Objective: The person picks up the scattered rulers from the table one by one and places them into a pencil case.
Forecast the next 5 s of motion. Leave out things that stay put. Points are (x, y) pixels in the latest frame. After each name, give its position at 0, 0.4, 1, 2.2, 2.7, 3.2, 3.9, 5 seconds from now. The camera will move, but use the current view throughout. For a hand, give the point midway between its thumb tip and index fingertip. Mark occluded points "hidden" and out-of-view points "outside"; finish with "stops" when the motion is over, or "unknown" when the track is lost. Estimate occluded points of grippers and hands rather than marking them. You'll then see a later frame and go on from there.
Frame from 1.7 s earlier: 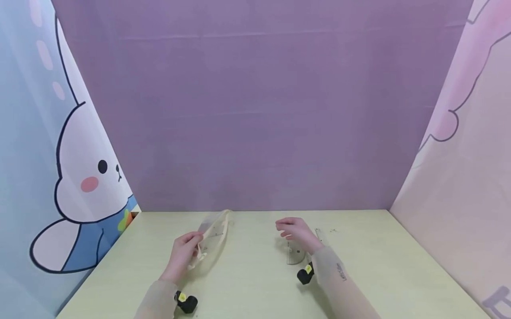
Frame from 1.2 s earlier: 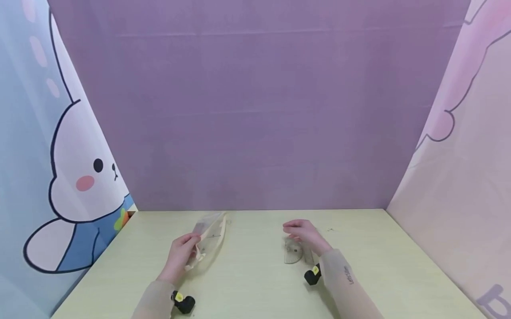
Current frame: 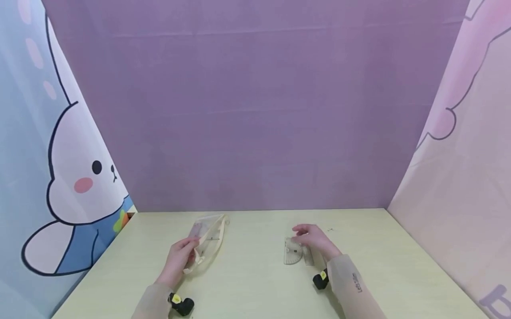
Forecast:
clear semicircular protractor: (293, 252) (293, 252) (293, 252) (291, 250) (291, 250) (289, 249) (292, 241) (293, 234)
right hand: (291, 235) (292, 241) (290, 246) (290, 250) (289, 248) (291, 242) (294, 232) (295, 227)

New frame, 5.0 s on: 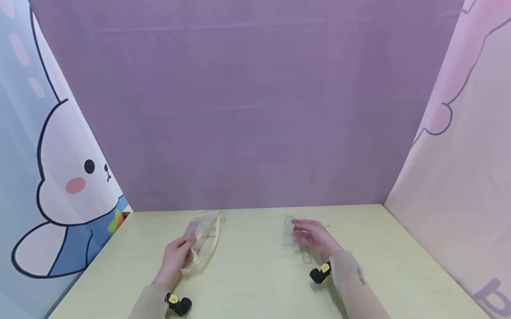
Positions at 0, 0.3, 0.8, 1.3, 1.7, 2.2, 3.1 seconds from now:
clear semicircular protractor: (290, 231) (286, 229) (277, 226) (265, 225) (257, 225) (252, 225) (234, 227)
right hand: (292, 225) (290, 223) (280, 219) (268, 219) (260, 217) (255, 218) (238, 219)

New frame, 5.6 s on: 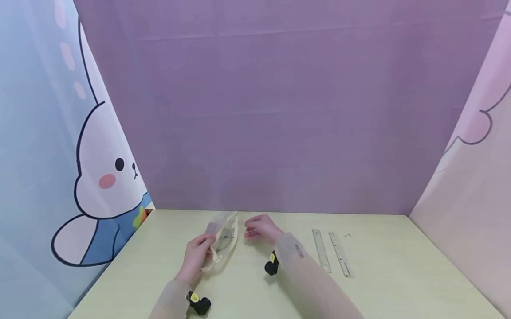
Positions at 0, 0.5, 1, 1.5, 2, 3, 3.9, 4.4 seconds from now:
right hand: (244, 225) (272, 217) (294, 219) (310, 222) (317, 236) (316, 242) stops

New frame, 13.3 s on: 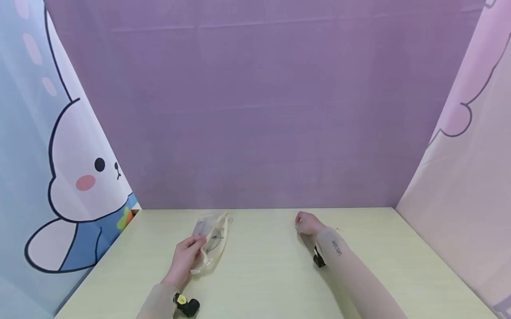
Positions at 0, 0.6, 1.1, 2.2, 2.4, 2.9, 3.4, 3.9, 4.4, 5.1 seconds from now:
clear plastic straight ruler: (306, 243) (308, 244) (309, 243) (307, 241) (307, 242) (306, 241) (304, 241) (301, 240) (297, 240) (291, 240)

